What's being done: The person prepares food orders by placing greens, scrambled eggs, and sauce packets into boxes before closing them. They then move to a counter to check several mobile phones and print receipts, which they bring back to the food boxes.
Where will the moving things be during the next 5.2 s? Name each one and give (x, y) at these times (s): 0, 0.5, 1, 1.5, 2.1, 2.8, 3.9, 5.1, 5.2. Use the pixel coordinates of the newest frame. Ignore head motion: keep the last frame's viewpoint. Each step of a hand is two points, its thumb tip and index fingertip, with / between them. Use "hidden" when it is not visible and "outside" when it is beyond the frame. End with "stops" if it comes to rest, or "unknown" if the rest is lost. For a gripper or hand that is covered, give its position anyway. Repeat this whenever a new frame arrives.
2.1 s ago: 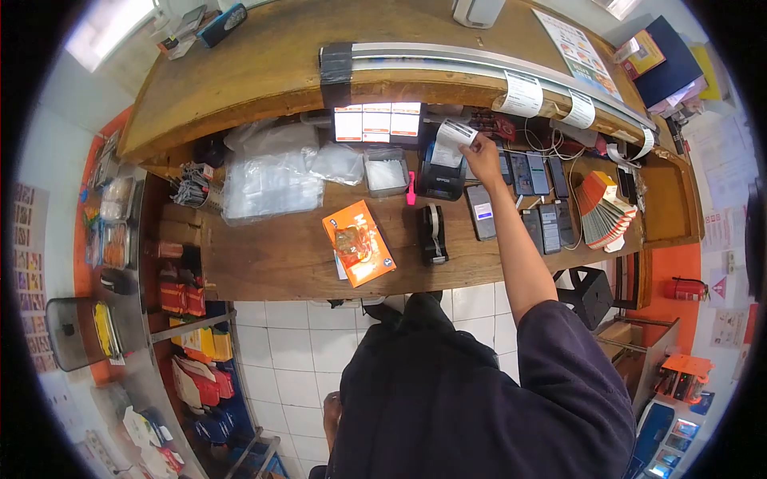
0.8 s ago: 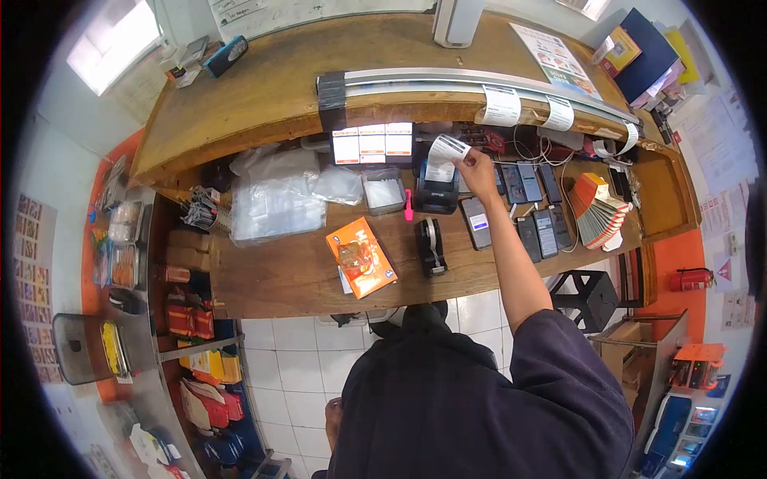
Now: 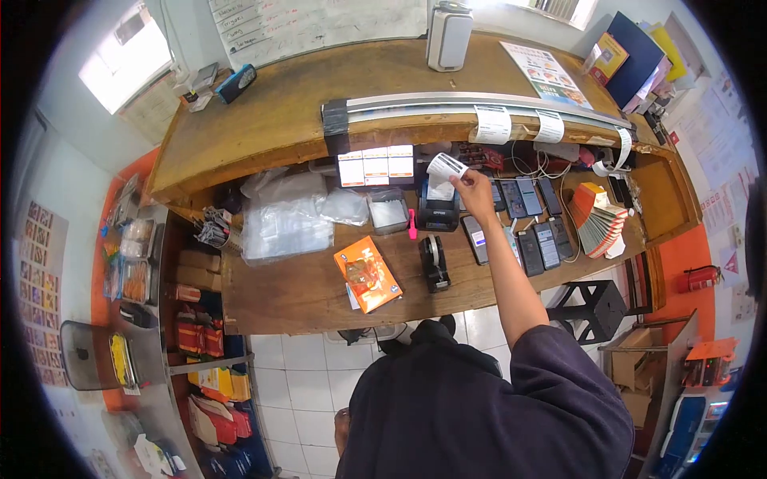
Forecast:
long receipt with QR code: (443, 172) (440, 172) (407, 311) (412, 298) (491, 237) (476, 172) (468, 175) (456, 174) (455, 174)
left hand: (349, 407)/(350, 406) (336, 393)/(335, 392) (403, 323)/(394, 306) (415, 306)/(403, 294) (491, 261)/(470, 236) (476, 231)/(456, 213) (472, 241)/(452, 221) (460, 240)/(443, 219) (461, 241)/(444, 221)
right hand: (452, 179)/(455, 176) (446, 179)/(449, 177) (425, 291)/(424, 292) (482, 255)/(483, 241) (499, 224)/(480, 204) (472, 103)/(470, 97) (472, 120)/(468, 114) (490, 194)/(487, 191) (475, 203)/(472, 199)

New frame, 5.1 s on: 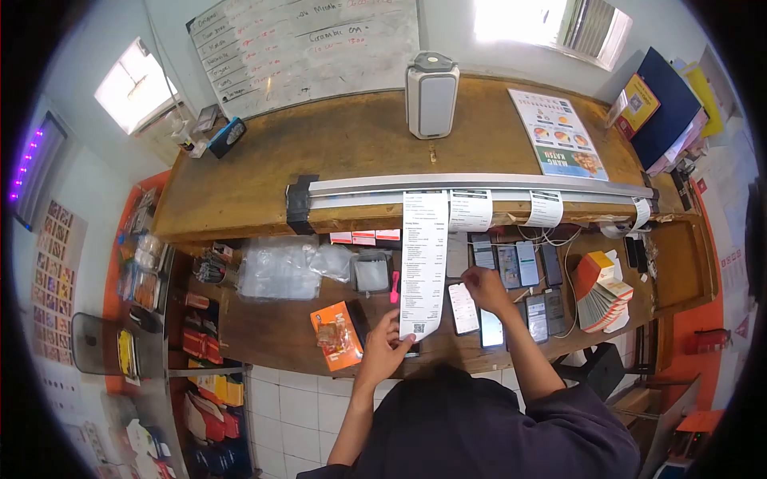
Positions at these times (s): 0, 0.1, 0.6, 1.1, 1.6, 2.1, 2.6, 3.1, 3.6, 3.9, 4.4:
long kitchen order receipt: hidden hidden hidden hidden (438, 244) (438, 250) (440, 256) (442, 270) (382, 304) (376, 334) outside
left hand: (413, 336)/(401, 310) (414, 336)/(402, 311) (417, 336)/(412, 320) (415, 336)/(411, 320) (398, 334)/(393, 316) (402, 340)/(395, 321) (405, 344)/(397, 325) (407, 348)/(400, 328) (409, 350)/(401, 329) (407, 357)/(397, 332) outside/(246, 474)
right hand: (466, 279)/(464, 274) (454, 281)/(453, 276) (425, 269)/(437, 253) (433, 260)/(441, 260) (434, 252)/(442, 251) (437, 259)/(441, 257) (436, 264)/(441, 261) (429, 275)/(436, 272) (391, 320)/(387, 310) (384, 374)/(374, 357) (257, 466)/(250, 462)

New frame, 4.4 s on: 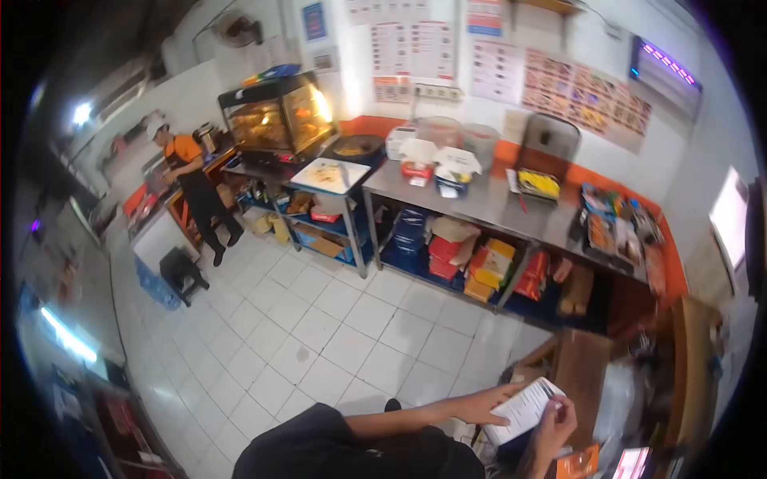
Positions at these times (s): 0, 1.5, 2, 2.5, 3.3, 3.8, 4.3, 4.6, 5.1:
long kitchen order receipt: (523, 411) (228, 174) (216, 140) (229, 111) (237, 93) (237, 91) (229, 92) stops
short curled ticket with blue highlight: hidden (233, 94) (232, 94) (239, 92) (257, 88) (267, 84) (267, 86) (261, 87) (252, 88)
left hand: (507, 426)/(531, 383) (224, 176)/(217, 171) (216, 141)/(213, 136) (229, 115)/(227, 107) (236, 99)/(235, 87) (232, 92)/(238, 83) (223, 94)/(230, 84) stops
right hand: (547, 408)/(551, 401) (243, 174)/(244, 175) (234, 100)/(235, 94) (241, 96)/(241, 89) (253, 94)/(256, 84) (261, 90)/(265, 82) (261, 90)/(265, 82) (262, 88)/(264, 81) (233, 104)/(240, 92)

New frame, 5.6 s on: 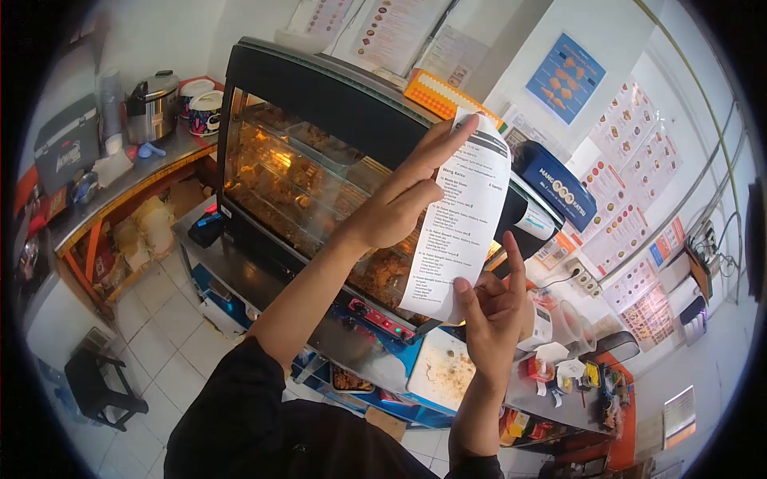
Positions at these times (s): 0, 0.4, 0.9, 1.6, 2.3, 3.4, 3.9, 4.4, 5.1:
long kitchen order receipt: (461, 219) (462, 223) (460, 225) (458, 227) (461, 233) (444, 231) (455, 232) (480, 218) (489, 230)
left hand: (437, 197)/(474, 123) (441, 201)/(474, 127) (438, 204)/(473, 133) (434, 216)/(473, 139) (440, 228)/(473, 145) (424, 220)/(453, 134) (470, 190)/(483, 167) (488, 170)/(499, 169) (502, 185)/(509, 179)
right hand: (461, 281)/(507, 237) (461, 284)/(506, 241) (460, 285)/(502, 245) (458, 291)/(499, 249) (458, 297)/(479, 259) (448, 299)/(466, 259) (449, 292)/(467, 256) (469, 265)/(486, 234) (459, 294)/(471, 266)

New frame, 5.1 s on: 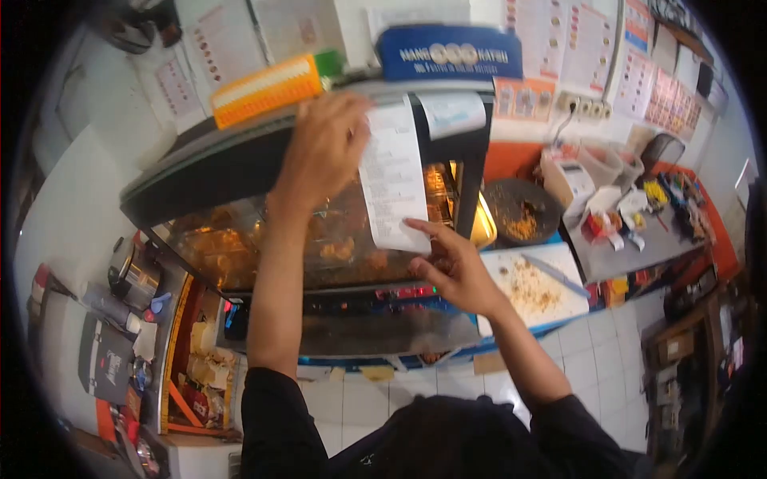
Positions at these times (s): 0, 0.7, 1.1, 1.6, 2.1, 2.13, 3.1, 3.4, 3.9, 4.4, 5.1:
small white order slip: (636, 241) (636, 241) (636, 241) (636, 241) (636, 241) (636, 241) (637, 242) (643, 238) (646, 234) (654, 235) (654, 234)
red pen: hidden hidden (660, 224) (660, 224) (660, 224) (660, 224) (660, 224) (660, 224) (653, 232) (654, 259) (633, 285)
left hand: (361, 121)/(368, 104) (553, 291)/(549, 292) (645, 328)/(642, 330) (685, 321)/(685, 320) (674, 346)/(669, 346) (670, 350)/(664, 351) (635, 226)/(630, 213) (637, 219)/(633, 211) (654, 245)/(650, 237) (655, 243)/(650, 233) (655, 243)/(649, 230)
right hand: (420, 265)/(411, 226) (551, 473)/(551, 469) (625, 404)/(623, 410) (622, 442)/(618, 446) (679, 408)/(676, 408) (684, 400)/(682, 399) (645, 249)/(640, 241) (651, 248)/(647, 241) (663, 227)/(662, 224) (664, 230)/(664, 229) (657, 237)/(657, 235)

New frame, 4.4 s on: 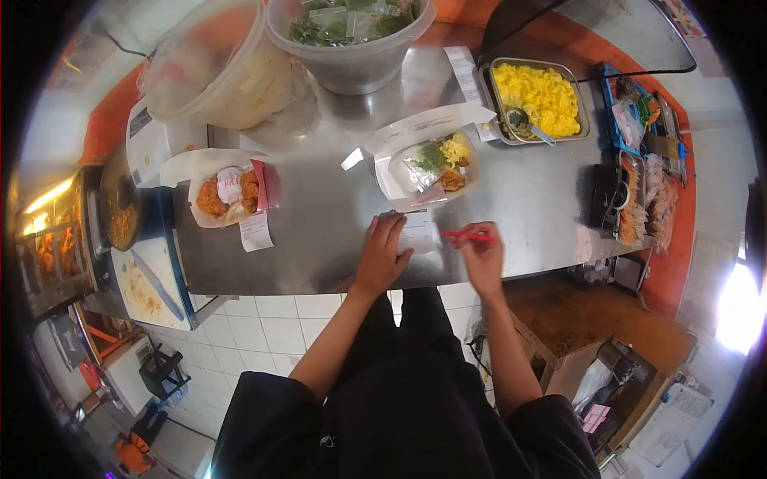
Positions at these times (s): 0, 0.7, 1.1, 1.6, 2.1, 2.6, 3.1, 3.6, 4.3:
orange and blue Mang Katsu food box: (427, 163) (427, 163) (427, 163) (427, 163) (423, 172) (428, 170) (422, 175) (416, 183) (421, 169)
red pen: (469, 237) (424, 248) (427, 253) (454, 207) stops
left hand: (412, 252)/(407, 222) (411, 252)/(402, 216) (411, 251)/(402, 216) (398, 233)/(383, 200) (415, 213)/(404, 186) (410, 183)/(390, 151) (406, 204)/(386, 163) (393, 222)/(388, 175) (432, 192)/(437, 158)
right hand: (462, 234)/(466, 230) (419, 246)/(421, 241) (420, 253)/(421, 248) (467, 227)/(469, 200) (465, 200)/(460, 157) (465, 181)/(468, 148) (454, 207)/(466, 156) (455, 210)/(457, 163) (516, 193)/(514, 178)

